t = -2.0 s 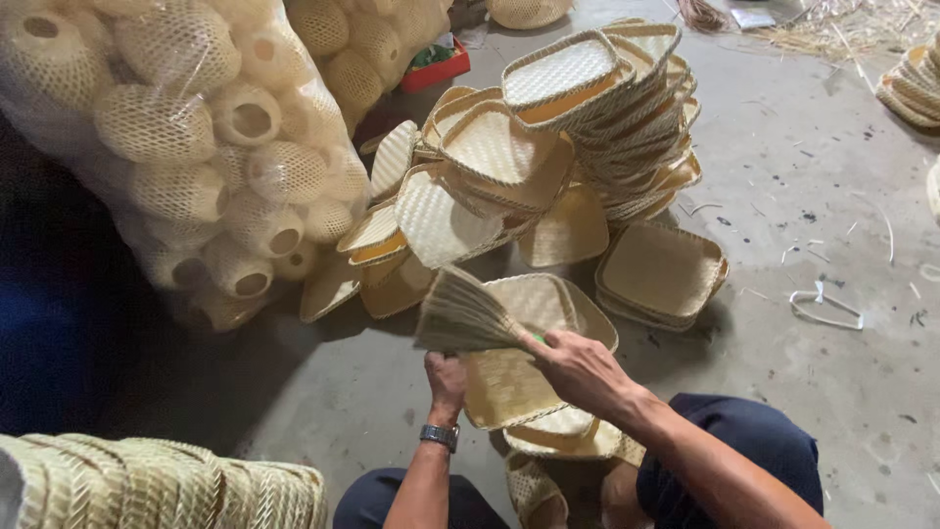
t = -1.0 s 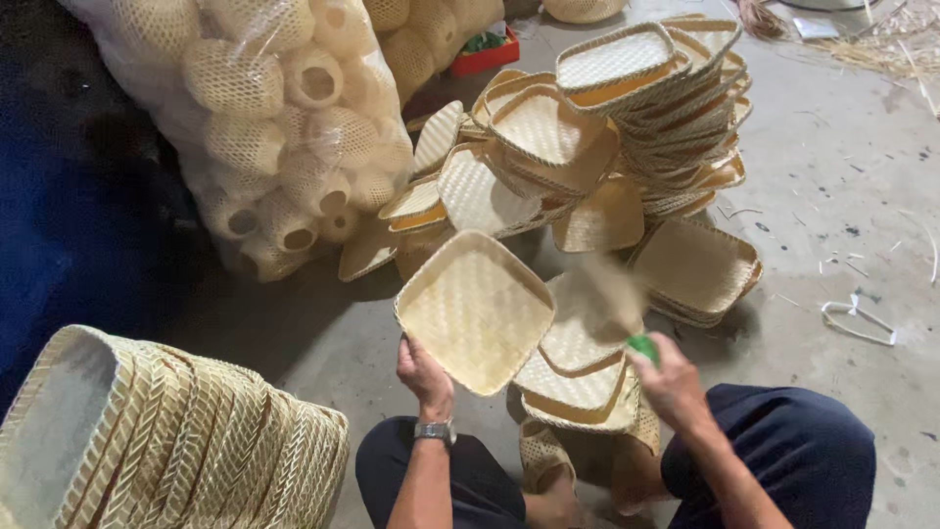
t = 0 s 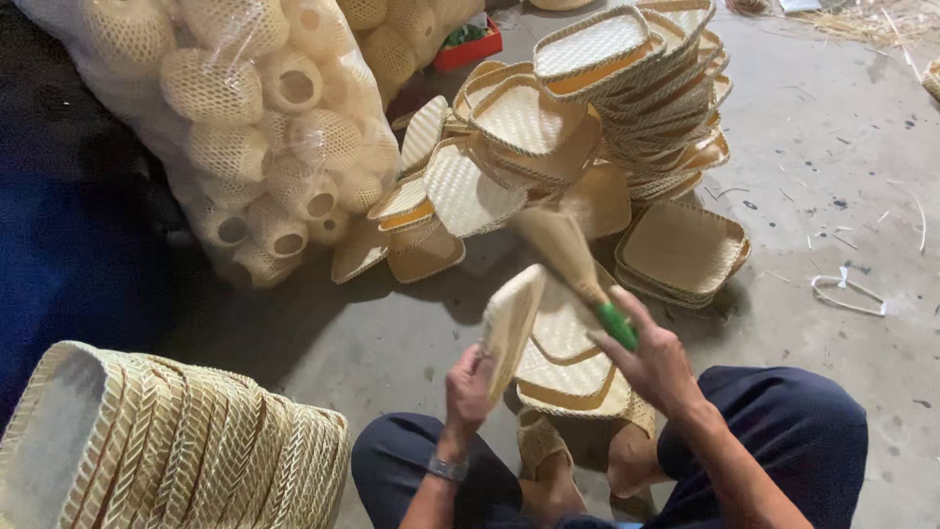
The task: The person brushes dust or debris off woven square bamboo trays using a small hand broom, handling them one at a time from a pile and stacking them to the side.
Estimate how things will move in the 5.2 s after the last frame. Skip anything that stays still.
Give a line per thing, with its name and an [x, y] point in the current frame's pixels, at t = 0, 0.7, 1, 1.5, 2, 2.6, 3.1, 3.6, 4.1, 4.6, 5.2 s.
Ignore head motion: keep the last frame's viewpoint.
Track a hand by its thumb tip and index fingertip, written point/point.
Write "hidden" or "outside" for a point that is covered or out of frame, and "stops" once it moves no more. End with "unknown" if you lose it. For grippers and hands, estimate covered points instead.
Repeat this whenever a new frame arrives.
small straw hand broom with green handle: [573, 267] [525, 354] [548, 300] [582, 264] [573, 267] [571, 287] [604, 371] [593, 362] [616, 355] [624, 217] [607, 196]
woven square bamboo tray: [511, 332] [465, 306] [463, 304] [390, 297] [289, 327] outside outside outside outside outside hidden
left hand: [488, 355]/[501, 348] [425, 322]/[430, 309] [421, 326]/[424, 310] [357, 340]/[356, 323] [257, 397]/[257, 383] outside outside outside outside [364, 460]/[335, 446] [561, 393]/[560, 369]
right hand: [594, 340]/[606, 296] [589, 394]/[572, 369] [591, 359]/[578, 338] [620, 323]/[597, 311] [593, 310]/[569, 307] [586, 331]/[580, 330] [582, 341]/[564, 337] [586, 338]/[571, 337] [605, 337]/[593, 335] [653, 274]/[653, 257] [637, 259]/[648, 232]

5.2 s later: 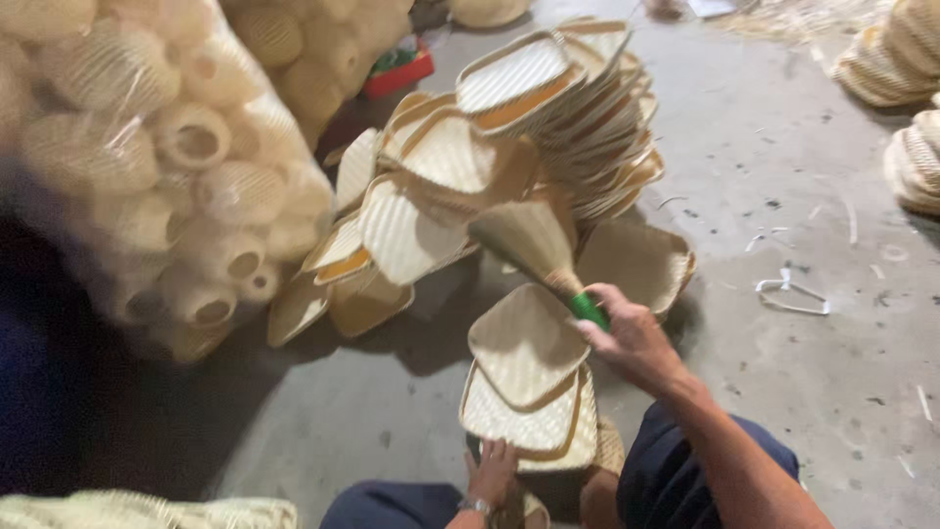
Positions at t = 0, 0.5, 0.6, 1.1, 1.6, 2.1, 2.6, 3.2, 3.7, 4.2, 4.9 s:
small straw hand broom with green handle: [539, 254] [504, 287] [506, 288] [510, 342] [435, 409] [540, 243] [462, 458] [554, 337] [553, 325] [436, 401] [506, 352]
woven square bamboo tray: [517, 416] [519, 418] [517, 406] [444, 358] [439, 340] [436, 390] [401, 394] [451, 403] [484, 440] [462, 420] [393, 385]
left hand: [522, 458]/[519, 428] [516, 446]/[515, 447] [517, 449]/[514, 438] [372, 385]/[388, 365] [374, 401]/[391, 382] [395, 422]/[396, 399] [376, 426]/[391, 416] [485, 492]/[484, 470] [379, 438]/[359, 413] [370, 436]/[383, 421] [326, 450]/[330, 425]
right hand: [579, 323]/[587, 291] [549, 350]/[553, 322] [550, 349]/[555, 319] [566, 386]/[558, 375] [500, 465]/[484, 449] [563, 340]/[563, 307] [507, 480]/[499, 463] [527, 408]/[532, 401] [566, 415]/[565, 399] [514, 429]/[509, 402] [536, 400]/[534, 377]

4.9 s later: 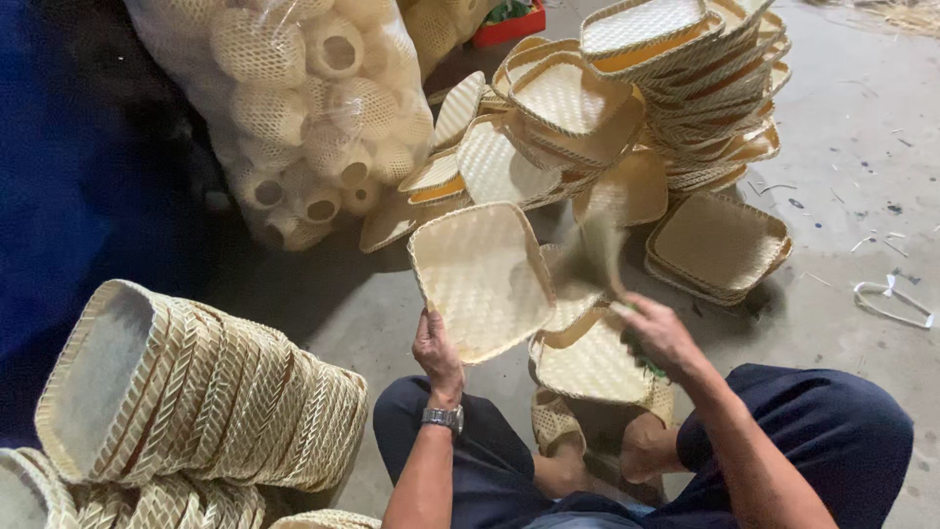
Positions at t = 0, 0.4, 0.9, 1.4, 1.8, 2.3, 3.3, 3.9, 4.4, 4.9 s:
small straw hand broom with green handle: [593, 264] [509, 338] [624, 251] [640, 233] [760, 227] [618, 263] [621, 348] [612, 327] [618, 328] [604, 262]
woven square bamboo tray: [480, 281] [503, 271] [536, 307] [553, 307] [496, 293] [390, 271] outside outside outside outside
left hand: [428, 306]/[430, 292] [441, 303]/[453, 301] [460, 325]/[473, 323] [548, 352]/[552, 349] [449, 315]/[454, 310] [376, 312]/[380, 301] outside outside outside outside
right hand: [615, 308]/[614, 294] [565, 363]/[554, 348] [613, 303]/[616, 309] [625, 282]/[629, 288] [649, 312]/[695, 278] [626, 321]/[632, 298] [599, 319]/[603, 342] [595, 321]/[598, 336] [593, 317]/[600, 347] [611, 296]/[613, 307]

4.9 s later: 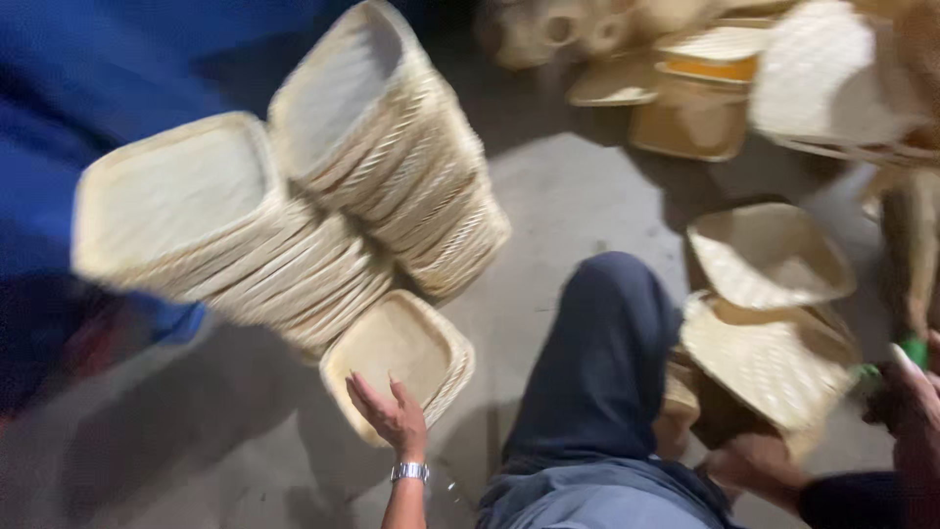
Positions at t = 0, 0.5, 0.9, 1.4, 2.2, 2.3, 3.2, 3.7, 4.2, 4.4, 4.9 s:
small straw hand broom with green handle: [911, 279] outside outside outside [937, 255] [927, 250] outside outside [874, 266] [747, 281] outside
woven square bamboo tray: [767, 360] [767, 360] [767, 360] [785, 345] [795, 248] [779, 233] [804, 245] [795, 290] [760, 261] [762, 226] [716, 212]
left hand: [392, 374]/[350, 369] [755, 364]/[772, 329] [762, 404]/[785, 358] [791, 359]/[772, 354] [740, 215]/[759, 221] [733, 214]/[742, 218] [770, 319]/[773, 314] [692, 240]/[695, 227] [698, 236]/[715, 222] [704, 229]/[714, 208] [658, 197]/[647, 173]
right hand: [885, 324]/[864, 334] outside outside outside outside [919, 336]/[922, 307] outside outside [869, 343]/[856, 307] [809, 357]/[794, 340] outside

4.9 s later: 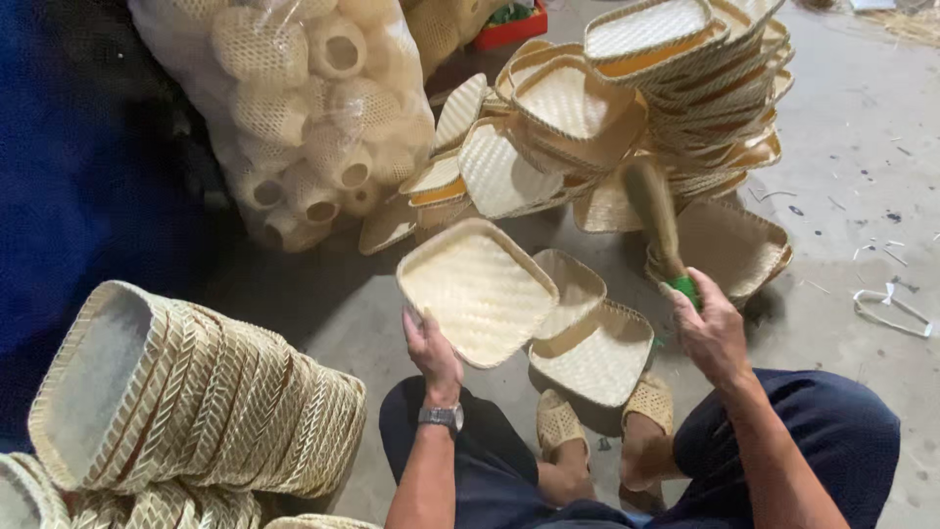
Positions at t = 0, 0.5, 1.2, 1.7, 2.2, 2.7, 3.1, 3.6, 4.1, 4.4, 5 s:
small straw hand broom with green handle: [660, 232] [673, 246] [832, 220] [638, 271] hidden hidden hidden hidden [647, 186] [636, 194] [597, 221]
woven square bamboo tray: [477, 292] [556, 336] [521, 309] [377, 274] [363, 490] outside outside outside stops
woven square bamboo tray: [593, 354] [593, 354] [593, 354] [593, 354] [593, 354] [593, 354] [593, 354] [593, 354] [593, 354] [593, 354] [664, 212]
left hand: [426, 308]/[413, 294] [485, 348]/[472, 322] [462, 328]/[470, 314] [355, 331]/[356, 314] outside outside outside outside [551, 330]/[540, 313] [566, 343]/[538, 325] [574, 332]/[564, 349]
right hand: [666, 300]/[671, 281] [646, 315]/[655, 310] [696, 316]/[731, 290] [640, 321]/[639, 308] [610, 334]/[609, 351] [601, 328]/[603, 348] [601, 323]/[606, 350] [651, 301]/[645, 310] [687, 251]/[691, 233] [685, 260]/[691, 241] [655, 273]/[662, 255]

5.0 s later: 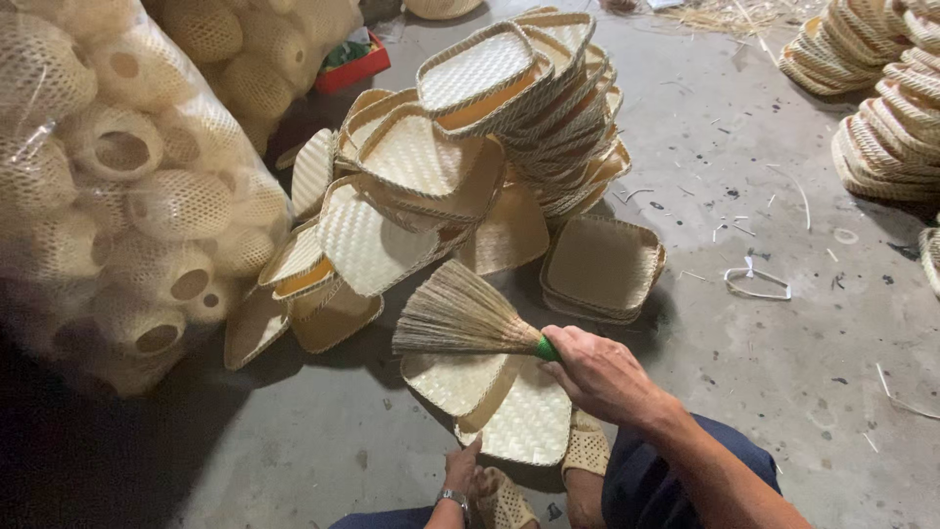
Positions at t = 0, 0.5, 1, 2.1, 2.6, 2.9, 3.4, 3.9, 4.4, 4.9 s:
small straw hand broom with green handle: [470, 319] [461, 331] [520, 323] [422, 508] [408, 494] [516, 333] [475, 338] [462, 373] [429, 481] [417, 481]
woven square bamboo tray: [519, 413] [515, 414] [482, 428] [396, 395] [436, 418] [462, 427] [442, 413] [419, 443] [393, 398] [354, 394]
left hand: [489, 413]/[484, 432] [472, 412]/[477, 422] [411, 437]/[422, 442] [299, 499]/[310, 473] [340, 490]/[338, 462] [341, 481]/[358, 456] [476, 497]/[476, 485] [368, 489]/[371, 458] [327, 473]/[333, 450] [314, 483]/[306, 466]
right hand: [546, 366]/[548, 341] [534, 372]/[538, 348] [584, 355]/[560, 328] [504, 519]/[487, 500] [478, 507]/[462, 494] [536, 412]/[551, 399] [509, 420]/[517, 387] [547, 438]/[518, 408] [511, 509]/[481, 503] [483, 508]/[467, 485]

